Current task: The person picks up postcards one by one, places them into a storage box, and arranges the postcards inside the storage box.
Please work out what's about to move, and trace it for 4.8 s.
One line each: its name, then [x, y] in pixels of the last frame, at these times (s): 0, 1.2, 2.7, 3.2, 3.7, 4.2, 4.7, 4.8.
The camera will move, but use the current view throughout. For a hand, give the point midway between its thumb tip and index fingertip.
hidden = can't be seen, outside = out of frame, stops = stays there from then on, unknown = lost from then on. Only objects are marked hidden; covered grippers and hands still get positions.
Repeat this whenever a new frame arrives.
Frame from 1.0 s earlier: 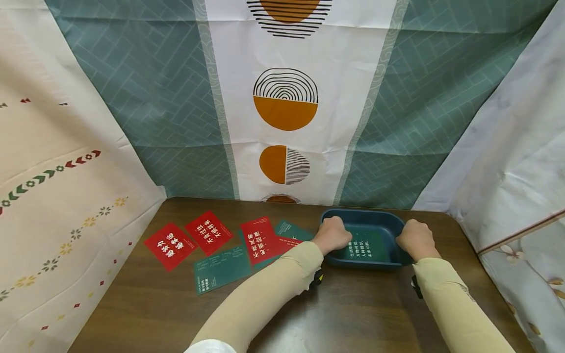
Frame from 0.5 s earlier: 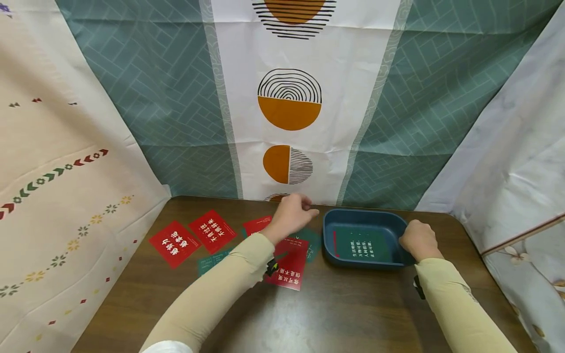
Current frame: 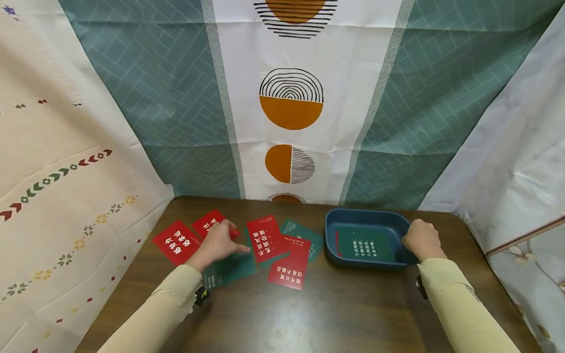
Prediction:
green postcard with small white text: [230, 269] [226, 268] [223, 269] [233, 257] [241, 238] [245, 226] [243, 218] [244, 217]
left hand: [240, 238] [218, 265] [217, 268] [223, 256] [231, 238] [238, 225] [236, 217] [237, 217]

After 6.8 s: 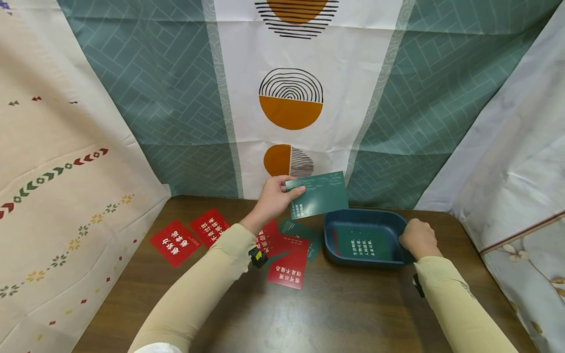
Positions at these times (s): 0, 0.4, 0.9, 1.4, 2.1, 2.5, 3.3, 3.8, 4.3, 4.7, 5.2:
green postcard with small white text: [318, 195] [328, 197] [345, 198] [354, 213] [366, 234] [367, 237] [369, 244] stops
left hand: [302, 186] [313, 190] [331, 190] [342, 206] [356, 224] [356, 229] [347, 231] [348, 234] [350, 224] [318, 194] [270, 208]

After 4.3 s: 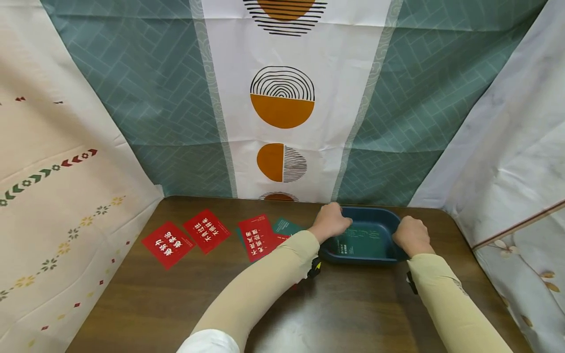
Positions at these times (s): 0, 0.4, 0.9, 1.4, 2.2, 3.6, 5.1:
red postcard with white characters: [259, 237] [259, 237] [259, 237] [252, 238] [246, 239] [235, 223] [218, 211]
left hand: [344, 222] [312, 193] [264, 208] [253, 223] [250, 227] [245, 207] [248, 189]

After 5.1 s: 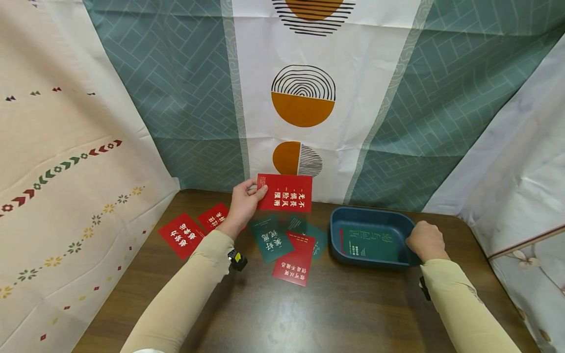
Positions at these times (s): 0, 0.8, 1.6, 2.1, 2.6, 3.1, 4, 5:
red postcard with white characters: [284, 193] [302, 182] [339, 179] [357, 183] [369, 191] [378, 213] [374, 240] [375, 248]
left hand: [264, 185] [278, 175] [315, 173] [334, 176] [347, 184] [357, 203] [359, 227] [359, 235]

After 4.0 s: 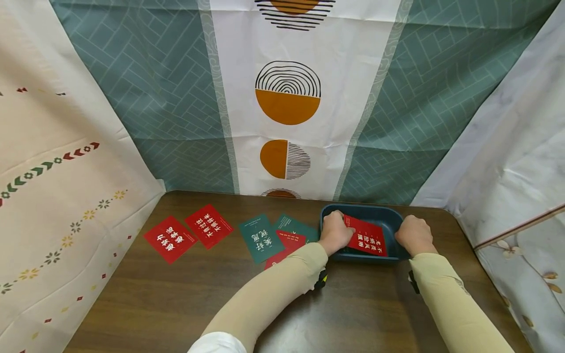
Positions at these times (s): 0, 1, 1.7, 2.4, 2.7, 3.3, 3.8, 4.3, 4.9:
green postcard with four large characters: [261, 239] [261, 239] [261, 239] [261, 239] [251, 242] [250, 246] [249, 246] [249, 245] [244, 244]
left hand: [349, 224] [348, 232] [288, 186] [257, 219] [256, 225] [253, 231] [252, 229] [251, 228] [246, 220]

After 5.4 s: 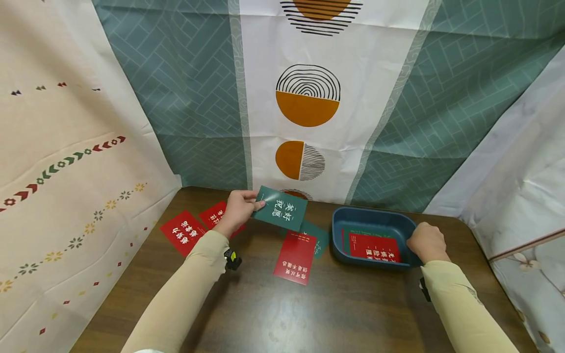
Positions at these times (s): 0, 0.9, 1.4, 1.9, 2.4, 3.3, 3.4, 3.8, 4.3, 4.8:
green postcard with four large characters: [280, 209] [290, 192] [301, 179] [316, 171] [334, 165] [364, 172] [367, 175] [374, 183] [379, 206] [381, 222]
left hand: [262, 199] [269, 187] [275, 175] [288, 166] [307, 161] [336, 169] [339, 171] [348, 182] [355, 202] [357, 215]

